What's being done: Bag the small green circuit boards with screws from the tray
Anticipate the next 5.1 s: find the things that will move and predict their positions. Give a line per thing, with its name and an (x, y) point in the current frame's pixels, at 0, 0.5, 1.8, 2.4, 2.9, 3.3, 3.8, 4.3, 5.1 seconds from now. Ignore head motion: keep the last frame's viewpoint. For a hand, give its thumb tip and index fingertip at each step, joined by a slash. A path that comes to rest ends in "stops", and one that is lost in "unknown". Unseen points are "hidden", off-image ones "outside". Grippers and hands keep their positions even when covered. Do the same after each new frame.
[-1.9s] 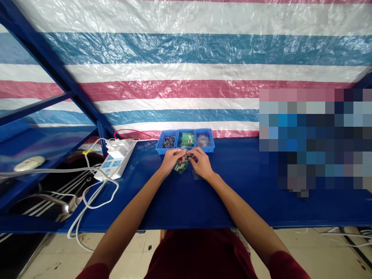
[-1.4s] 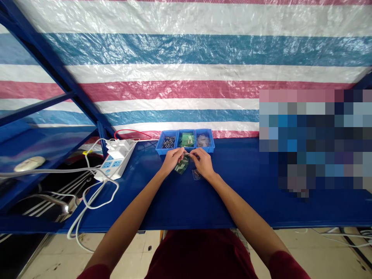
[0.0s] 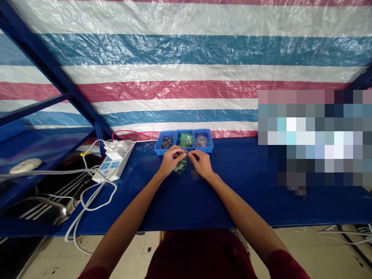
small clear plastic bag: (187, 154) (186, 157) (189, 161) stops
left hand: (186, 154)/(185, 155) (184, 152)/(184, 153) (185, 169)/(184, 162) (185, 161)/(184, 159) (185, 156)/(185, 157) (184, 153)/(184, 155) (183, 152)/(181, 154) stops
right hand: (189, 154)/(187, 157) (187, 155)/(188, 158) (195, 157)/(194, 156) (196, 155)/(197, 155) (189, 156)/(189, 156) (189, 154)/(189, 157) (190, 153)/(188, 156) (190, 153)/(188, 155) (191, 152)/(190, 157)

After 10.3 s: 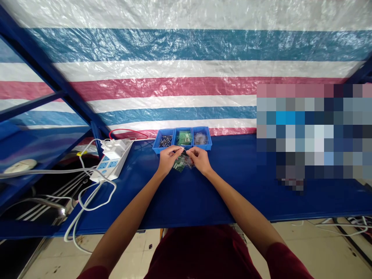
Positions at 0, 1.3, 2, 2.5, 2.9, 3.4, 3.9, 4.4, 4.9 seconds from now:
small clear plastic bag: (188, 160) (188, 160) (188, 160) (188, 160) (188, 159) (185, 153) stops
left hand: (183, 150)/(183, 150) (182, 151)/(183, 151) (164, 141)/(163, 138) (182, 154)/(183, 155) (182, 153)/(184, 153) (184, 153)/(184, 155) (184, 152)/(181, 158) (183, 149)/(180, 156) (184, 152)/(183, 152)
right hand: (187, 151)/(189, 156) (188, 152)/(188, 156) (188, 152)/(186, 157) (188, 163)/(195, 158) (188, 155)/(191, 157) (187, 152)/(187, 153) (186, 154)/(187, 157) (186, 154)/(184, 153) (189, 150)/(189, 152)

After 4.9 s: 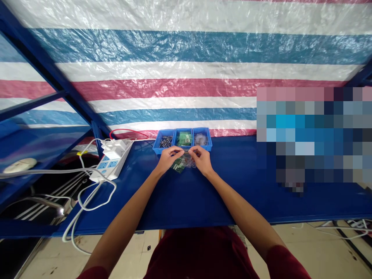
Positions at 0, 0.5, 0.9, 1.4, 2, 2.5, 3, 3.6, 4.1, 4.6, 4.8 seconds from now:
small clear plastic bag: (185, 153) (184, 152) (186, 154) (189, 160) (186, 156) (187, 155) (185, 155) (185, 155) (184, 155) (186, 151) (186, 149)
left hand: (184, 152)/(183, 152) (183, 152)/(180, 145) (183, 151)/(183, 150) (185, 160)/(183, 158) (183, 153)/(185, 152) (185, 155)/(185, 156) (183, 153)/(183, 158) (183, 152)/(181, 158) (180, 151)/(180, 159) (184, 152)/(183, 153) (183, 152)/(183, 154)
right hand: (189, 151)/(190, 153) (190, 155)/(185, 150) (190, 151)/(190, 154) (193, 161)/(197, 159) (188, 151)/(191, 154) (190, 151)/(190, 153) (190, 152)/(189, 153) (188, 154)/(186, 152) (184, 157)/(182, 153) (191, 149)/(189, 152) (191, 151)/(189, 142)

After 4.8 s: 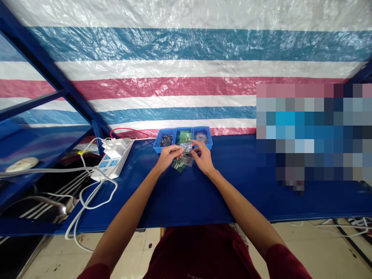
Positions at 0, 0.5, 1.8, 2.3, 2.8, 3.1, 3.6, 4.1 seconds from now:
small clear plastic bag: (187, 148) (183, 152) (187, 156) (186, 156) (184, 154) (183, 150) (185, 152) (186, 151)
right hand: (192, 150)/(190, 141) (188, 152)/(186, 153) (187, 154)/(188, 155) (188, 153)/(186, 153) (186, 156)/(182, 154) (189, 152)/(187, 154) (189, 153)/(185, 150) (192, 151)/(186, 148)

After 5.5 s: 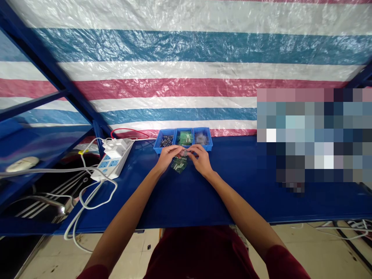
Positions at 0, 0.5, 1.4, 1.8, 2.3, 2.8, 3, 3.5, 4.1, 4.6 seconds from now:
small green circuit board: (180, 165) (180, 165) (180, 165) (180, 165) (181, 163) (184, 156) (186, 155) stops
left hand: (182, 148)/(184, 150) (183, 150)/(180, 147) (182, 150)/(182, 149) (183, 159)/(180, 155) (183, 163)/(182, 158) (184, 153)/(183, 148) (185, 157)/(181, 158) (186, 156)/(185, 149) (184, 152)/(183, 148) (185, 153)/(179, 159)
right hand: (189, 153)/(186, 152) (189, 154)/(186, 153) (186, 159)/(188, 158) (196, 146)/(199, 143) (188, 158)/(186, 158) (187, 155)/(187, 156) (188, 154)/(189, 154) (189, 153)/(190, 155) (189, 154)/(185, 150) (187, 154)/(186, 150)

